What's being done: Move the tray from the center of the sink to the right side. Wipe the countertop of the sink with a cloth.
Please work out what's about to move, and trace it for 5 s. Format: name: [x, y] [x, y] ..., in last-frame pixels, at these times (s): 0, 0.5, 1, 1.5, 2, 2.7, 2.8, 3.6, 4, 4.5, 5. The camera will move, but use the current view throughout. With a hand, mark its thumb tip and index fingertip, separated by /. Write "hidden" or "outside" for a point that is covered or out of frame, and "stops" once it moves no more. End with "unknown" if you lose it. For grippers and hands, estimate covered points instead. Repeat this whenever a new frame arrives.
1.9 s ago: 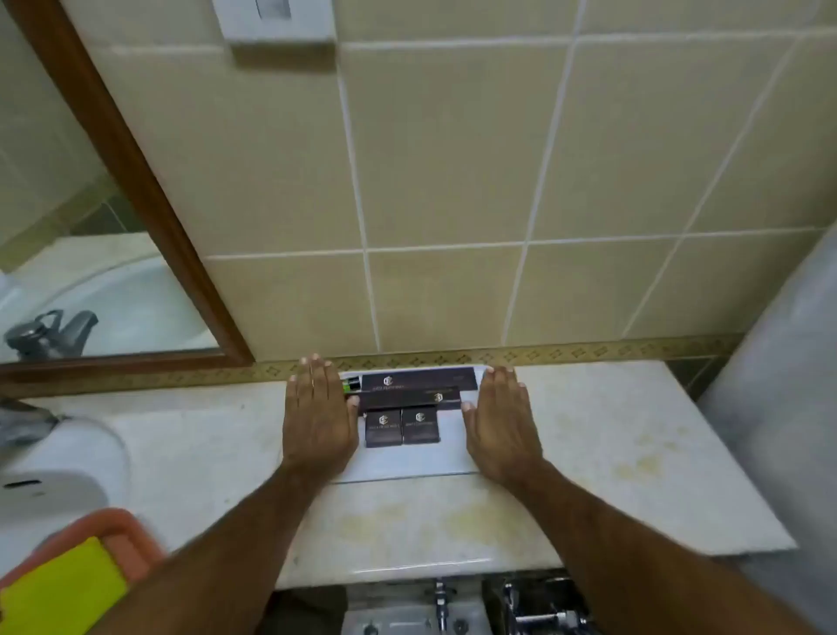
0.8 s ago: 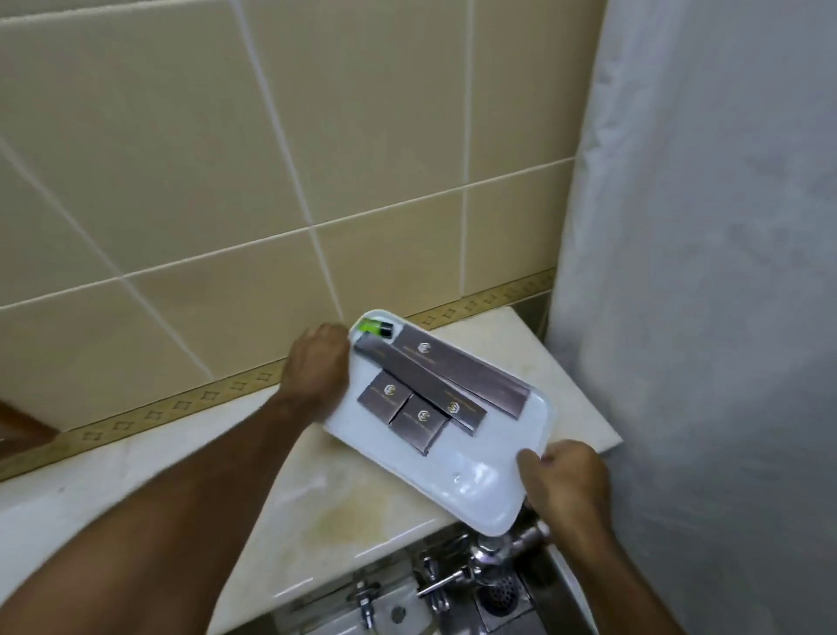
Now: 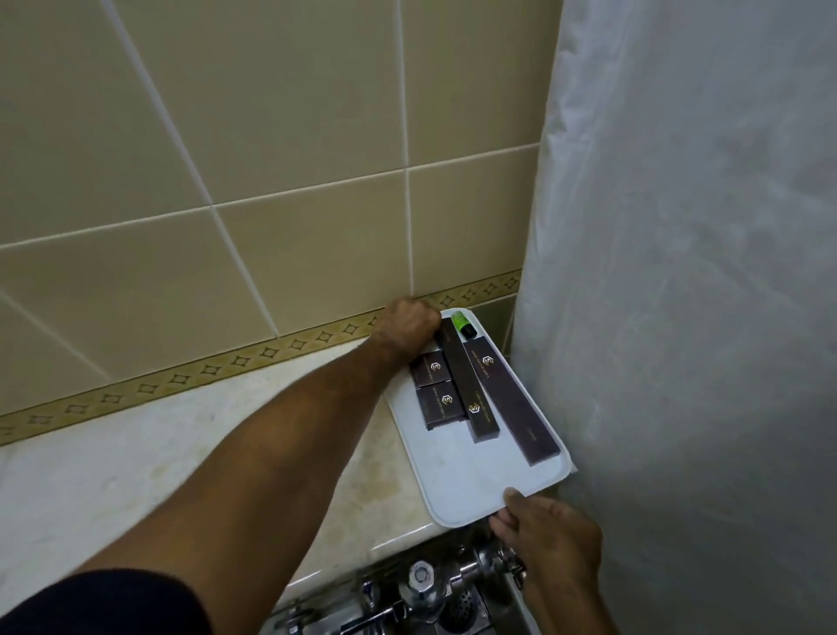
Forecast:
white amenity tray with dark boxes: [471, 416] [454, 405] stops
yellow cleaning cloth: outside outside outside outside outside [228, 464] [286, 432] [344, 498] [98, 573] outside outside
left hand: [422, 327]/[421, 321] [97, 567]/[76, 598] outside outside outside outside outside outside outside outside [53, 508]/[33, 501]
right hand: [500, 498]/[508, 510] [371, 544]/[354, 611] outside outside outside [172, 456]/[195, 413] [234, 421]/[250, 383] [300, 475]/[334, 433] [28, 561]/[86, 495] outside [250, 568]/[263, 612]

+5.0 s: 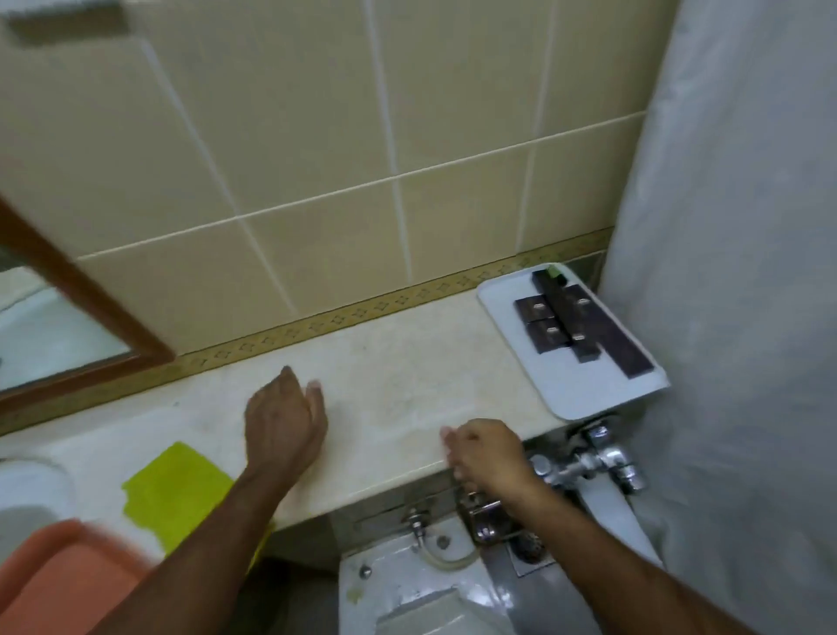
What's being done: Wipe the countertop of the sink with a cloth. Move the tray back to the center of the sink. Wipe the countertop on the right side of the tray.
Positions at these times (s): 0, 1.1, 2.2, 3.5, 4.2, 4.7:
white amenity tray with dark boxes: [566, 338] [489, 340] [349, 371] stops
yellow cleaning cloth: [187, 500] [187, 500] [215, 512] [497, 388] [484, 334] [592, 335]
left hand: [312, 385]/[288, 384] [383, 357]/[387, 372] [215, 434]/[211, 435] [452, 330]/[439, 322] [437, 364]/[413, 337] [437, 363]/[412, 336]
right hand: [445, 429]/[453, 461] [577, 399]/[575, 430] [428, 354]/[451, 370] [516, 411]/[532, 393] [460, 326]/[447, 302] [573, 321]/[576, 298]

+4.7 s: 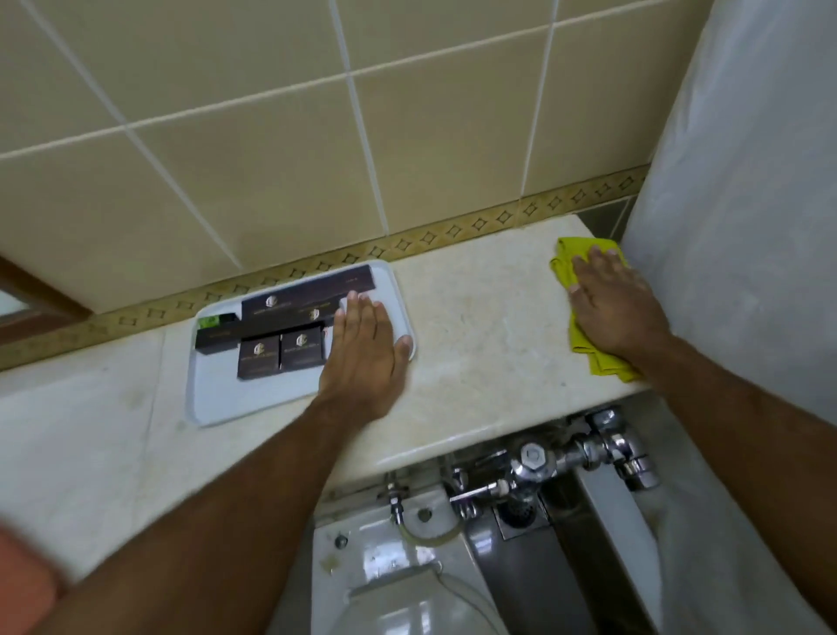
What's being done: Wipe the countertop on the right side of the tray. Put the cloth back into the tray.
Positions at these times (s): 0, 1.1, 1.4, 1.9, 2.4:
yellow cleaning cloth: [599, 308] [38, 545] outside outside outside
left hand: [402, 340]/[374, 305] outside outside outside outside
right hand: [576, 289]/[581, 260] [43, 510]/[54, 469] [51, 513]/[87, 468] outside outside

